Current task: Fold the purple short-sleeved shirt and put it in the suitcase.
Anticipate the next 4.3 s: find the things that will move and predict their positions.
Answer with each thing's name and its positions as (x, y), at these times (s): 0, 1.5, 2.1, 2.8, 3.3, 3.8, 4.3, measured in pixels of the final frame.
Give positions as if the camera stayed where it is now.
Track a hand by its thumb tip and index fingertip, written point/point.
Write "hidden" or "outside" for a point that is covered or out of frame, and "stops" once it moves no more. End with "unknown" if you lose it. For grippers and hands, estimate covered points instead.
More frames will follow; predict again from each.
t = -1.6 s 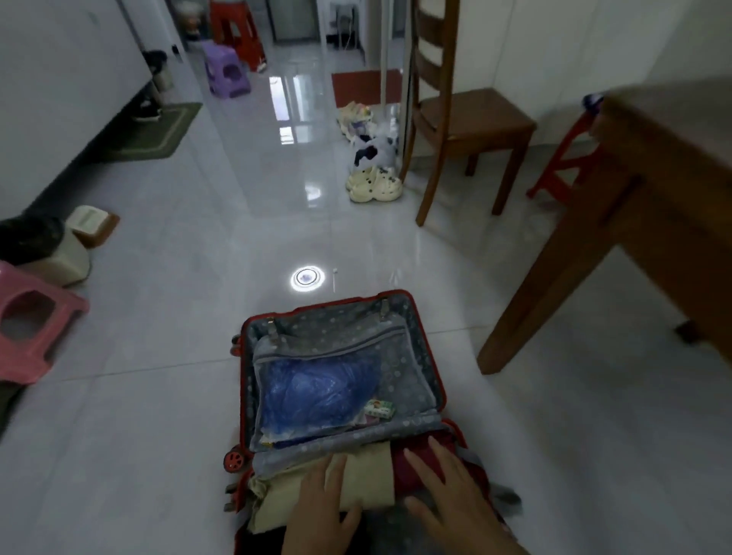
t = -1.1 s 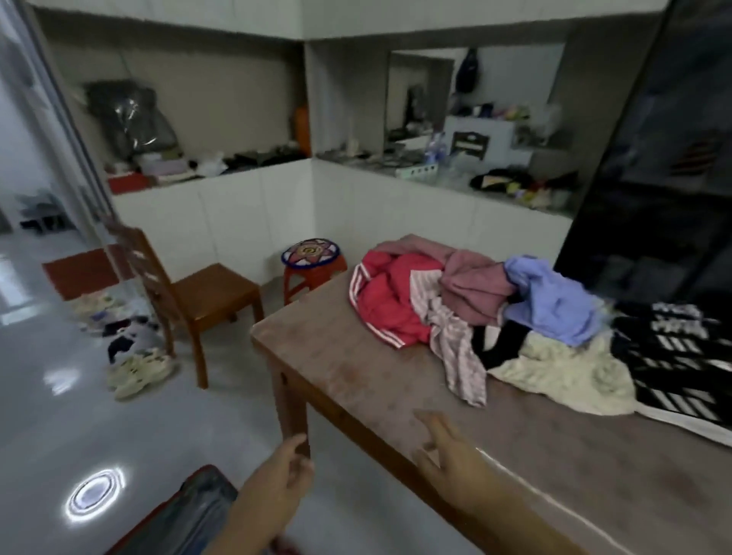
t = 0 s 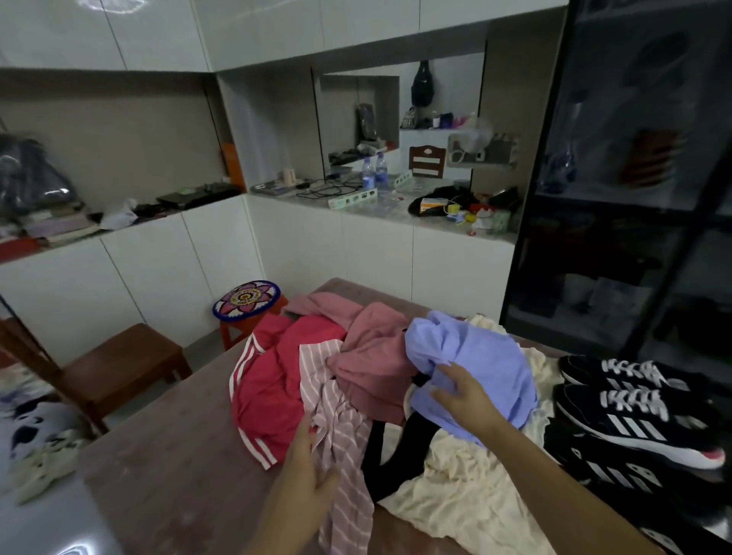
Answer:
purple short-sleeved polo shirt: (475, 372) (363, 496) (317, 499) (337, 452) (348, 414) (388, 413) (465, 391)
left hand: (338, 468)/(310, 404) (300, 428)/(293, 423) (381, 465)/(373, 469) (253, 383)/(262, 378) (271, 379)/(263, 371) (298, 383)/(289, 360) (269, 322)/(260, 319)
right hand: (432, 386)/(437, 368) (480, 521)/(499, 493) (390, 504)/(369, 500) (413, 362)/(416, 363) (405, 352)/(411, 357) (507, 379)/(502, 402) outside

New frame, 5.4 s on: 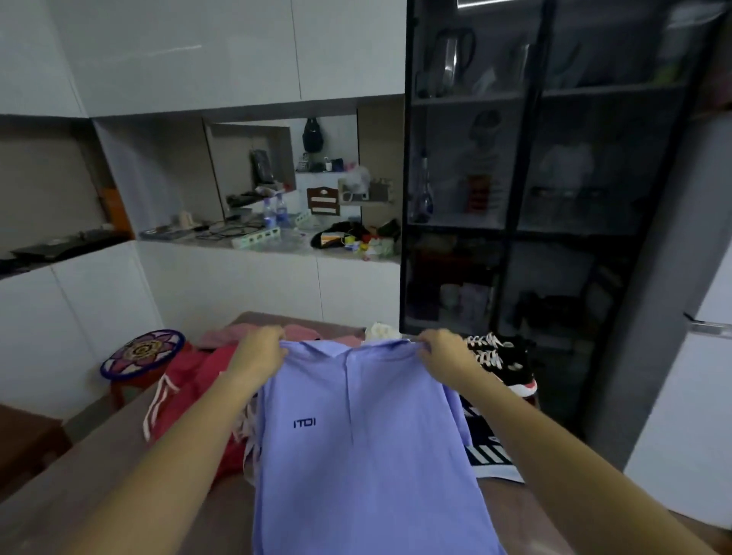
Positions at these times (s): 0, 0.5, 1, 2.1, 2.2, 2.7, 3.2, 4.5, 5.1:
purple short-sleeved polo shirt: (368, 458) (378, 526) outside outside outside outside outside (374, 542) (373, 539)
left hand: (280, 350)/(277, 352) (304, 465)/(291, 429) outside outside outside (241, 452)/(232, 440) (262, 425)/(253, 428) (220, 473)/(202, 469) (278, 424)/(275, 431)
right hand: (423, 350)/(419, 342) (407, 472)/(422, 439) outside/(500, 554) outside (514, 539)/(527, 521) (448, 421)/(462, 426) (455, 397)/(464, 402) (459, 391)/(471, 397) (393, 387)/(400, 395)

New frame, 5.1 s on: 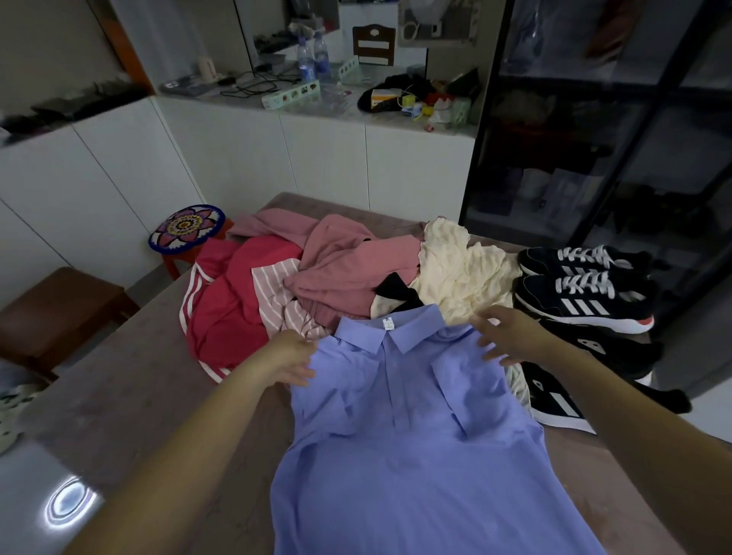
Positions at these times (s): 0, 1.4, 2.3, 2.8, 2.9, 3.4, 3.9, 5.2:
purple short-sleeved polo shirt: (417, 452) (427, 499) outside outside (438, 519) (434, 453) (422, 435) outside
left hand: (318, 344)/(315, 350) outside/(277, 528) outside outside outside (257, 435)/(256, 461) (325, 457)/(314, 439) outside
right hand: (466, 318)/(473, 326) (527, 471)/(530, 437) outside outside outside (571, 360)/(577, 379) (512, 403)/(515, 384) outside

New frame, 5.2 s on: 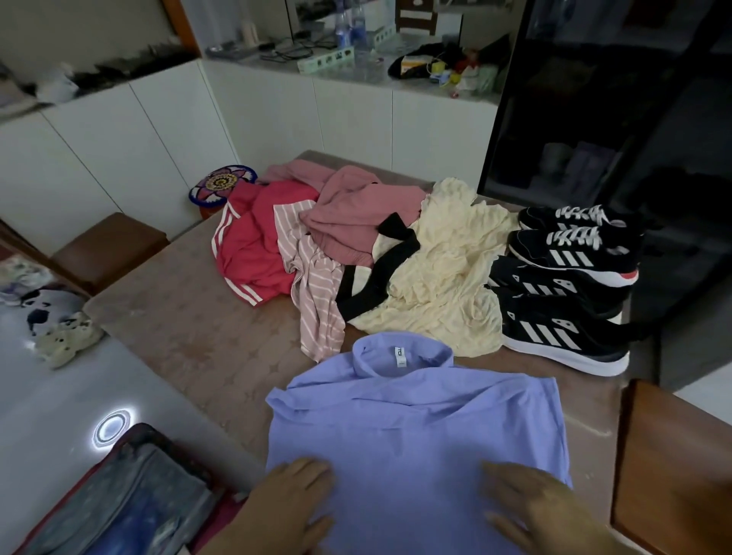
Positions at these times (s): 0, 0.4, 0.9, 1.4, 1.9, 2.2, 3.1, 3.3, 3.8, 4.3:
purple short-sleeved polo shirt: (414, 458) (418, 448) (418, 448) (418, 448) (431, 458) (436, 458) (443, 455) (461, 465) (486, 461) (484, 463)
left hand: (334, 524)/(339, 484) (333, 402)/(339, 380) (317, 397)/(307, 376) (299, 458)/(256, 443) (284, 470)/(266, 477) (287, 459)/(293, 465) (352, 350)/(372, 334) (430, 358)/(428, 363) (510, 362)/(510, 336) (461, 424)/(464, 393)
right hand: (490, 500)/(483, 499) (430, 417)/(419, 392) (445, 426)/(437, 391) (403, 487)/(398, 434) outside/(299, 527) (295, 475)/(291, 447) (386, 484)/(392, 471) (479, 503)/(482, 501) (605, 550)/(617, 545) (443, 505)/(459, 465)

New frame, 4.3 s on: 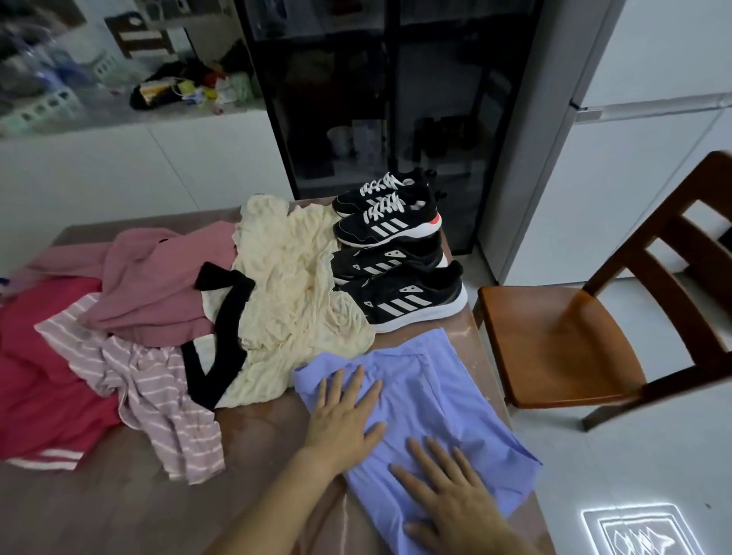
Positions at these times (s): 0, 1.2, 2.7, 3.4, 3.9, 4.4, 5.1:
purple short-sleeved polo shirt: (417, 441) (410, 456) (381, 438) (311, 547) outside outside outside
left hand: (379, 431)/(368, 397) outside (335, 422)/(295, 391) outside/(236, 519) outside outside outside
right hand: (400, 526)/(396, 472) (510, 532)/(483, 509) (425, 421)/(447, 384) (326, 529)/(323, 483) unknown

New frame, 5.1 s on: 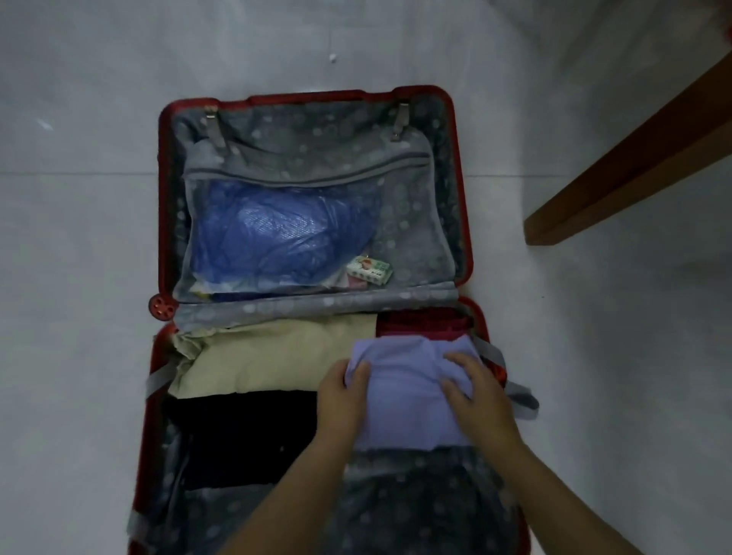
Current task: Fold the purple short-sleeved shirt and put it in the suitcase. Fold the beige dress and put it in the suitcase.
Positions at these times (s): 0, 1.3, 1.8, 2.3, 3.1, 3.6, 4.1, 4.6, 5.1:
purple short-sleeved polo shirt: (409, 391) (416, 344) (440, 348) hidden hidden hidden hidden hidden hidden
left hand: (364, 364)/(363, 386) (407, 391)/(398, 328) unknown
right hand: (443, 377)/(443, 357) (417, 375)/(430, 337) outside/(451, 533) unknown

